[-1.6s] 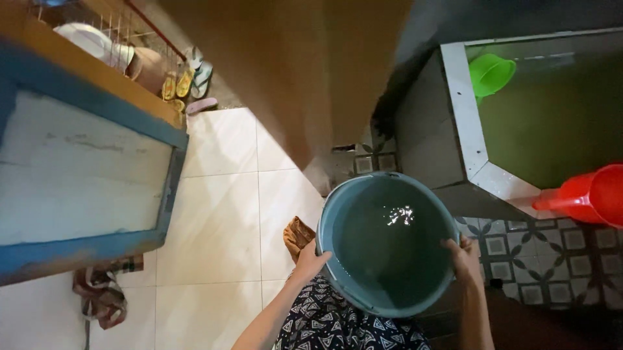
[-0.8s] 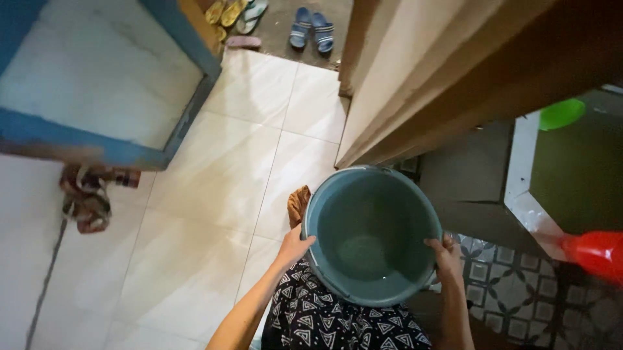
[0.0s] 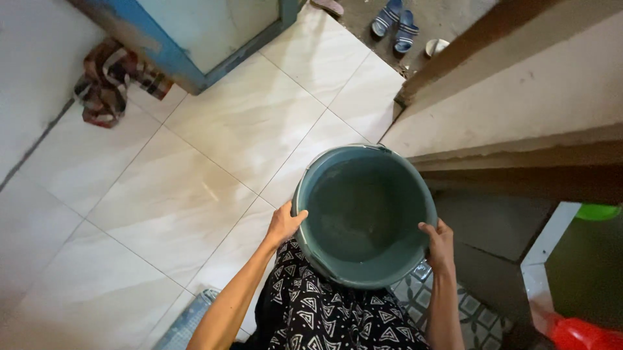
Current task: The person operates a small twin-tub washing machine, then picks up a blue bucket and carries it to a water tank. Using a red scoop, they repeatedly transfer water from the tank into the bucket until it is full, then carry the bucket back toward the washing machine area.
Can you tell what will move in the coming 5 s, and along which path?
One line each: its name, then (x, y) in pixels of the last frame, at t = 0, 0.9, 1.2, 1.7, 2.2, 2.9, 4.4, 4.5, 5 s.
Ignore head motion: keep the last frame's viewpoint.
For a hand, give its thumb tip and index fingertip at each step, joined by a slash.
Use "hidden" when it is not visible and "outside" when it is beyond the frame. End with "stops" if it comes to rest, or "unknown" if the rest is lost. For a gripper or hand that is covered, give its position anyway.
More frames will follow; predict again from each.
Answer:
blue-green plastic bucket: (365, 216) (328, 193) (327, 179) (338, 149) (361, 122) (381, 84) outside outside outside
left hand: (308, 213)/(301, 214) (271, 209)/(266, 211) (271, 203)/(267, 207) (282, 176)/(275, 183) (302, 139)/(293, 144) (315, 75)/(307, 81) outside/(271, 8) outside/(275, 5) outside
right hand: (418, 224)/(422, 223) (385, 174)/(390, 180) (380, 152)/(384, 156) (385, 116)/(389, 120) (413, 97)/(415, 101) (437, 81)/(439, 84) outside outside outside

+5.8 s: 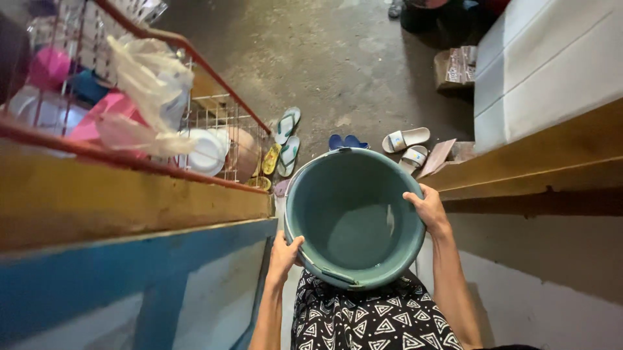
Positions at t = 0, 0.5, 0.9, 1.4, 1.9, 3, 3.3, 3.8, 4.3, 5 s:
blue-green plastic bucket: (354, 219) (345, 200) (324, 180) (295, 164) (282, 159) (353, 126) (372, 118) (389, 103) (387, 70) (351, 39)
left hand: (302, 239)/(295, 240) (294, 211)/(286, 212) (272, 188)/(266, 189) (244, 177)/(240, 177) (233, 182)/(228, 183) (298, 138)/(290, 138) (318, 119)/(310, 119) (336, 92)/(328, 92) (336, 58)/(330, 57) (302, 32)/(298, 33)
right hand: (401, 195)/(406, 197) (394, 184)/(399, 184) (376, 171)/(377, 170) (348, 154)/(345, 151) (333, 139)/(330, 136) (405, 115)/(407, 113) (430, 117)/(431, 115) (445, 111)/(447, 109) (439, 83)/(439, 83) (401, 50)/(405, 52)

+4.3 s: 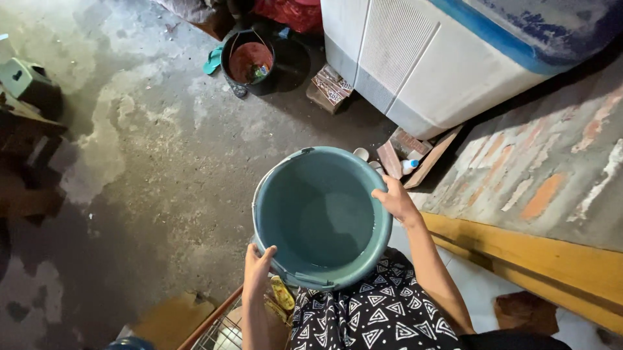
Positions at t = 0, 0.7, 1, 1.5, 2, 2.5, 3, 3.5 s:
blue-green plastic bucket: (323, 218) (264, 213) (253, 215) (252, 215) (256, 198) (280, 153) (311, 87) (329, 15)
left hand: (273, 248)/(267, 249) (219, 247)/(215, 250) (212, 253)/(207, 255) (213, 254)/(209, 256) (216, 236)/(212, 239) (234, 189)/(229, 195) (250, 117)/(244, 125) (254, 12)/(244, 25)
right hand: (375, 194)/(373, 192) (312, 186)/(317, 184) (301, 184)/(308, 180) (294, 179)/(298, 178) (300, 163)/(305, 160) (329, 117)/(335, 115) (372, 48)/(371, 49) outside

